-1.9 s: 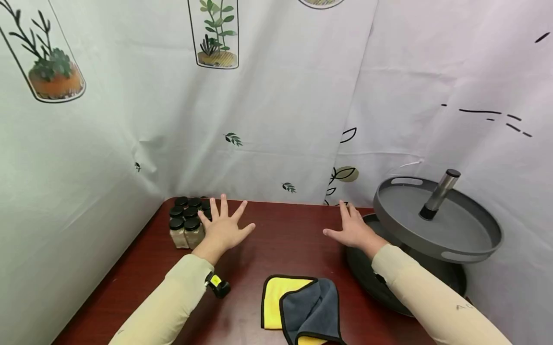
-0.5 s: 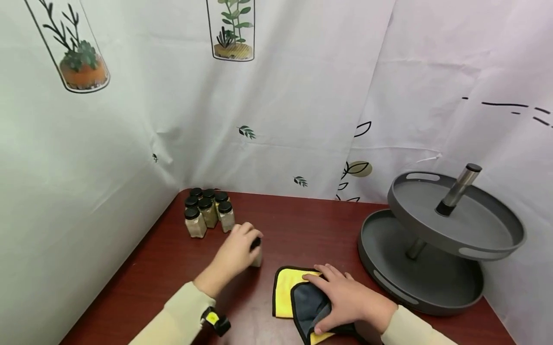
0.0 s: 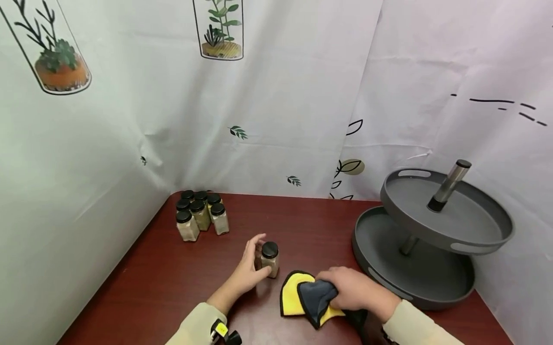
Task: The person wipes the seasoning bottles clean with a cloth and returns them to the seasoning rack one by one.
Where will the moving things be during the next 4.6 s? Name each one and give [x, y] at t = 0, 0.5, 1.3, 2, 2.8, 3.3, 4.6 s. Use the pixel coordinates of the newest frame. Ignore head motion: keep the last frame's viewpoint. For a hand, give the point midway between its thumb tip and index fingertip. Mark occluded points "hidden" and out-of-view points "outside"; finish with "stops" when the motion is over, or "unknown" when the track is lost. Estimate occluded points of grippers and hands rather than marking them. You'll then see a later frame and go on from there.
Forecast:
yellow and gray cloth: [311, 298] [275, 250] [272, 254] [292, 251] [293, 266] [297, 268] [298, 274]
black-lidded jar of beige seasoning: [270, 260] hidden hidden [284, 267] [282, 267] [284, 265] [285, 262]
left hand: [266, 255] [279, 268] [280, 268] [283, 266] [283, 266] [281, 269] [279, 270]
right hand: [318, 296] [280, 251] [274, 254] [288, 255] [285, 266] [288, 269] [290, 274]

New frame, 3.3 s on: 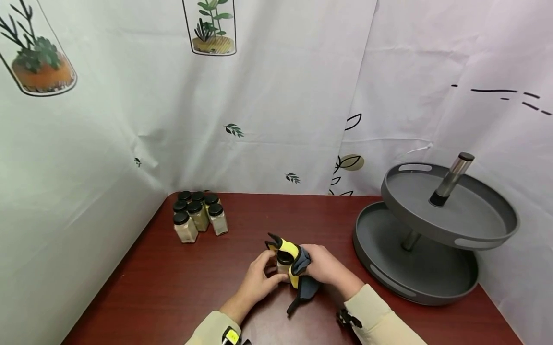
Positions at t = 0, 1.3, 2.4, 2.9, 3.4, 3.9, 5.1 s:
yellow and gray cloth: [297, 267] [297, 274] [297, 271] [293, 271] [289, 278] [292, 280] [302, 282]
left hand: [281, 269] [279, 271] [281, 263] [282, 264] [281, 267] [289, 264] [290, 260]
right hand: [289, 270] [290, 274] [292, 268] [290, 270] [289, 273] [289, 274] [302, 274]

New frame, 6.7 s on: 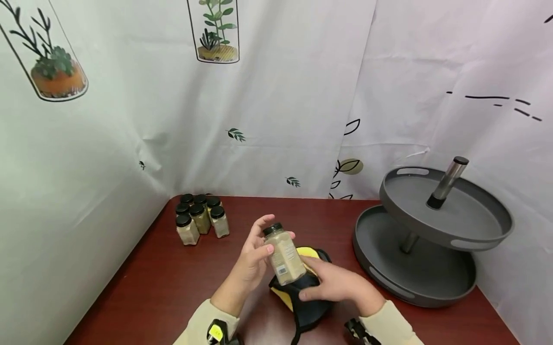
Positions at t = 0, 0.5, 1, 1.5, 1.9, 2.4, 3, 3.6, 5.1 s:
yellow and gray cloth: [306, 291] [305, 280] [305, 280] [305, 280] [305, 280] [305, 280] [302, 282] [299, 252] [304, 246]
black-lidded jar of beige seasoning: [284, 255] [298, 283] [390, 249] [403, 268] [428, 279] [439, 279] stops
black-lidded jar of off-white seasoning: [187, 229] [187, 229] [187, 229] [187, 229] [187, 229] [189, 228] [271, 260] [289, 275] [295, 270]
left hand: [271, 233] [299, 252] [261, 239] [196, 230] [167, 229] [181, 232] [269, 263] [288, 272] [290, 270]
right hand: [293, 268] [303, 265] [388, 251] [401, 265] [429, 277] [437, 270] [305, 298] [303, 259] [306, 249]

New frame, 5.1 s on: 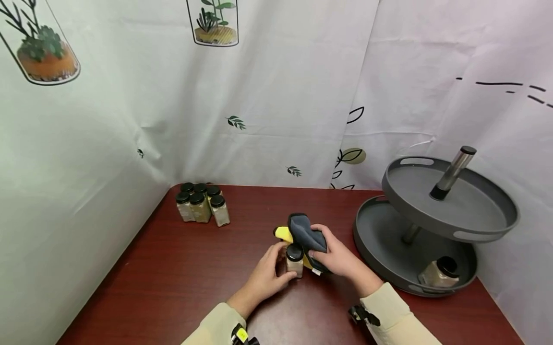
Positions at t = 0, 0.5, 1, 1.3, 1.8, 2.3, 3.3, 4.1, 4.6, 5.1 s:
yellow and gray cloth: [303, 241] [308, 263] [308, 263] [309, 263] [307, 266] [305, 261] [305, 270] stops
left hand: [289, 261] [291, 261] [293, 261] [291, 261] [292, 263] [289, 261] [292, 265] [293, 264] [291, 268] [296, 271]
right hand: [306, 241] [303, 266] unknown

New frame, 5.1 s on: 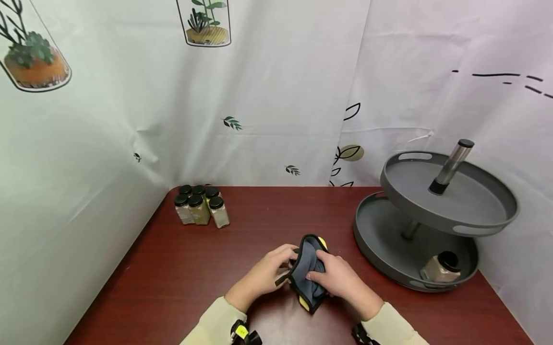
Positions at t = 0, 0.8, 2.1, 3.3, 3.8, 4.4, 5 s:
yellow and gray cloth: [308, 271] [303, 274] [302, 237] stops
black-lidded jar of off-white seasoning: hidden [283, 249] [271, 244] [380, 231] [405, 251] [412, 257] [423, 262]
black-lidded jar of pale gray seasoning: [219, 212] [219, 212] [219, 212] [219, 212] [219, 212] [219, 211] [228, 220]
left hand: [295, 271] [281, 252] [262, 228] [276, 228] [199, 210] [206, 204] [222, 211]
right hand: [305, 273] [308, 273] [292, 226] [374, 229] [399, 245] [406, 253] [392, 248]

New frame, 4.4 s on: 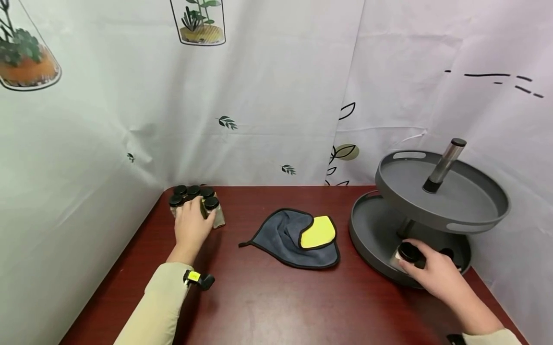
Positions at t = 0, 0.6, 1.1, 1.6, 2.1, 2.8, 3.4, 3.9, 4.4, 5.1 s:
yellow and gray cloth: [297, 239] [297, 239] [297, 241] [304, 245] [296, 259] [292, 258] [305, 284] [304, 282] [306, 284] [310, 284]
black-lidded jar of off-white seasoning: [406, 257] [417, 262] [427, 266] stops
black-lidded jar of pale gray seasoning: [214, 212] [223, 220] [275, 264] [289, 266] [288, 272] stops
left hand: [200, 204] [217, 212] [273, 256] [292, 271] [292, 268] [293, 270] [286, 270] stops
right hand: [400, 254] [387, 249] [295, 245] [301, 238] [292, 250] [290, 243] [299, 269] [302, 269] [300, 272] [305, 274]

